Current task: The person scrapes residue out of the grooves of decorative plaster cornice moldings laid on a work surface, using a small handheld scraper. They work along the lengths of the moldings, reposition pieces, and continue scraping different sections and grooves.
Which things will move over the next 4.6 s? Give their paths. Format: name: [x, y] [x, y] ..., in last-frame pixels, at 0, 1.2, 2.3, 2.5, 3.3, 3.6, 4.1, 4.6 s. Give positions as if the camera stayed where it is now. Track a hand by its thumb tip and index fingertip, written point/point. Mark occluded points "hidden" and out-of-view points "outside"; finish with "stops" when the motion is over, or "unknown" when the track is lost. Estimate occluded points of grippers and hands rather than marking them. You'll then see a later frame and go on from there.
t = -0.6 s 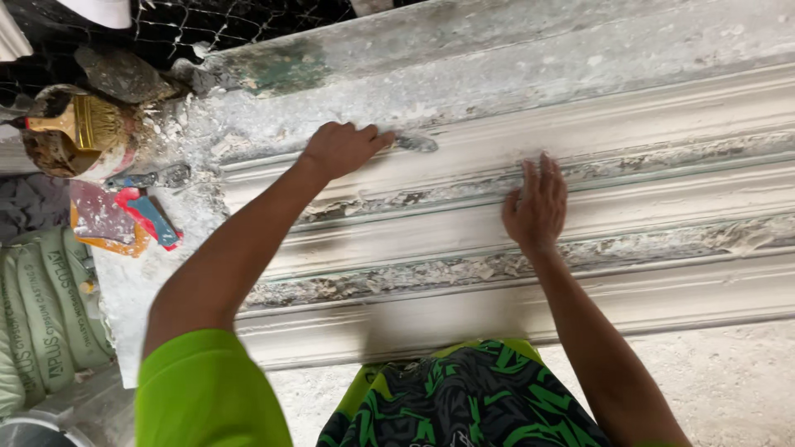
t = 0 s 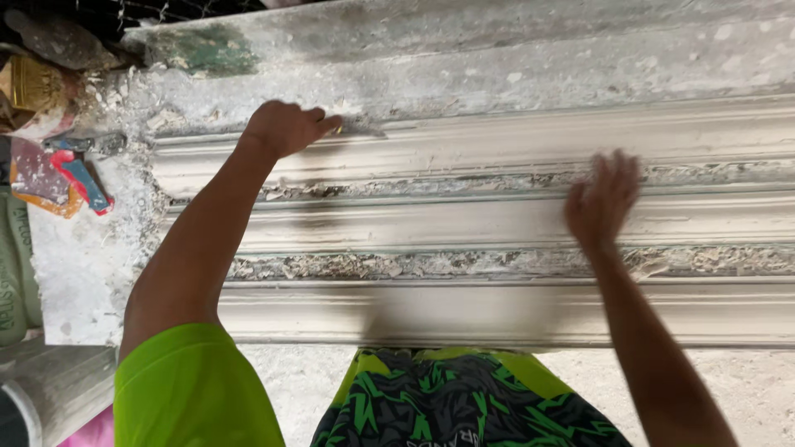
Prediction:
small metal scraper: [356, 127] [421, 136] [626, 114] [567, 117] [578, 117] [588, 94] [711, 109] [675, 105]
left hand: [301, 131]/[337, 118] [375, 139]/[402, 129] [582, 107]/[598, 103] [527, 108]/[563, 101] [523, 116]/[567, 101] [541, 88]/[573, 82] [670, 111]/[690, 92] [624, 111]/[655, 97]
right hand: [578, 180]/[593, 159] [603, 193]/[618, 169] [579, 185]/[591, 163] [684, 195]/[697, 169] outside outside outside outside

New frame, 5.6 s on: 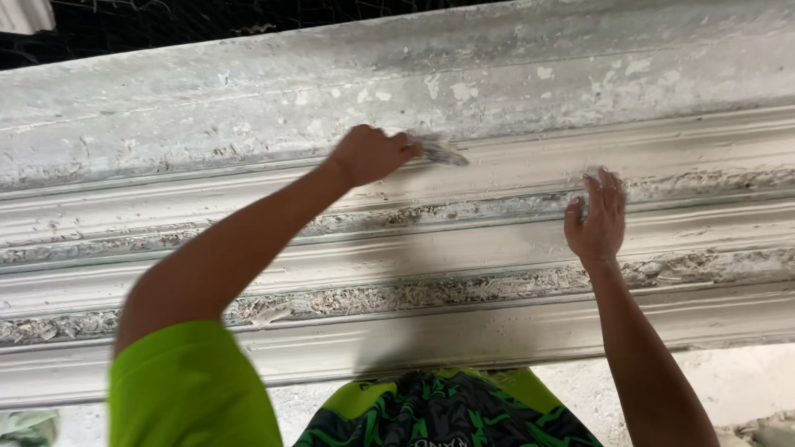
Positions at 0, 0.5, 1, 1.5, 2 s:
small metal scraper: [436, 153] [528, 144] [556, 141] [580, 136] [646, 136]
left hand: [389, 159]/[408, 146] [480, 147]/[496, 137] [502, 145]/[526, 132] [552, 138]/[556, 127] [611, 134]/[631, 123]
right hand: [577, 199]/[587, 177] [572, 199]/[584, 175] [557, 200]/[571, 175] [717, 195]/[732, 172] [777, 180]/outside

